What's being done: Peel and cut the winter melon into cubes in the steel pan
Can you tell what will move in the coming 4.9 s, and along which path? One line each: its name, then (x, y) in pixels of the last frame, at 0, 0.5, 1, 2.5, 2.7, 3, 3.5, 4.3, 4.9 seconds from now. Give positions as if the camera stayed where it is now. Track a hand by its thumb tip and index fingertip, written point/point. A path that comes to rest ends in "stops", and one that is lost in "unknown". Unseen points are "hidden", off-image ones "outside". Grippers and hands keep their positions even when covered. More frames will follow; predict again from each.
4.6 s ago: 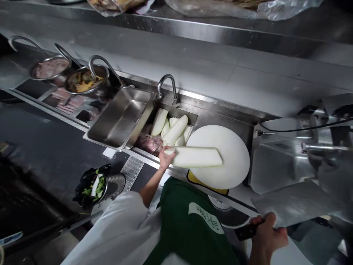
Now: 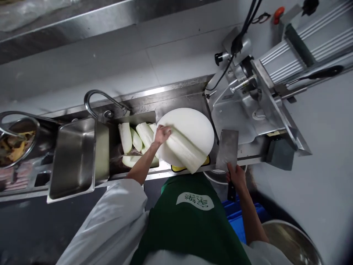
steel cleaver with black handle: (227, 152) (220, 148) (215, 143) hidden (201, 142) (199, 144) (196, 153) (182, 153) (174, 151)
left hand: (170, 132)/(170, 129) (165, 146)/(163, 145) (192, 146)/(191, 142) (162, 152)/(162, 149) (162, 151)/(161, 149) (162, 152)/(162, 149) (162, 152)/(162, 148) (161, 150)/(162, 149) (159, 149)/(160, 151)
right hand: (227, 162)/(231, 169) (221, 157)/(226, 162) (219, 153)/(224, 156) unknown

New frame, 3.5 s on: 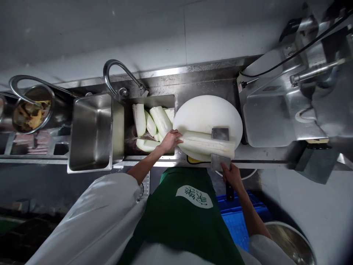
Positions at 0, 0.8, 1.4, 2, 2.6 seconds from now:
steel cleaver with black handle: (221, 149) (204, 145) (196, 142) (193, 139) (194, 133)
left hand: (183, 141)/(183, 137) (181, 139)/(183, 138) (180, 137)/(181, 140) (179, 137)/(180, 141) (213, 152)/(224, 139)
right hand: (218, 160)/(224, 166) (202, 157)/(207, 163) (193, 152)/(196, 158) (190, 149)/(192, 156) (196, 157)/(197, 157)

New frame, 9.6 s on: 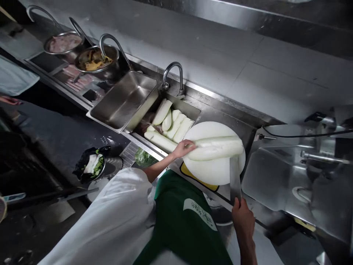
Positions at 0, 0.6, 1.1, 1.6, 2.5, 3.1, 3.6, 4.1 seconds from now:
steel cleaver with black handle: (235, 179) (202, 150) (198, 144) (223, 155) (248, 187) (248, 178) (241, 179) (239, 171)
left hand: (196, 148)/(195, 147) (190, 153)/(190, 150) (190, 154)/(190, 151) (188, 149)/(188, 145) (206, 136)/(205, 134) (206, 136)/(205, 134) (206, 138)/(205, 135) (205, 140)/(203, 137)
right hand: (236, 199)/(234, 202) (206, 171)/(207, 173) (203, 162)/(203, 163) (223, 178)/(224, 182) (241, 196)/(236, 202) (244, 191)/(237, 193) (237, 187)/(233, 192) (238, 185)/(235, 190)

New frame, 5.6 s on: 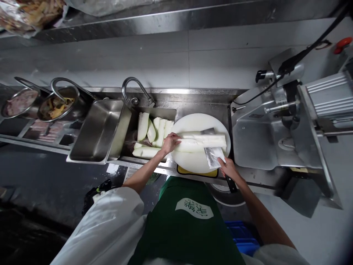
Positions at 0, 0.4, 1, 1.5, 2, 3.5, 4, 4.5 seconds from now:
steel cleaver with black handle: hidden (206, 149) (190, 143) (186, 143) (185, 146) (204, 146) (190, 159) (172, 175)
white strip of melon pith: hidden hidden hidden hidden (198, 137) (141, 125) (88, 185) (52, 225)
left hand: (180, 140)/(182, 138) (181, 139)/(181, 139) (178, 140)/(179, 139) (178, 140)/(178, 140) (177, 140)/(177, 140) (146, 143)/(141, 135) unknown

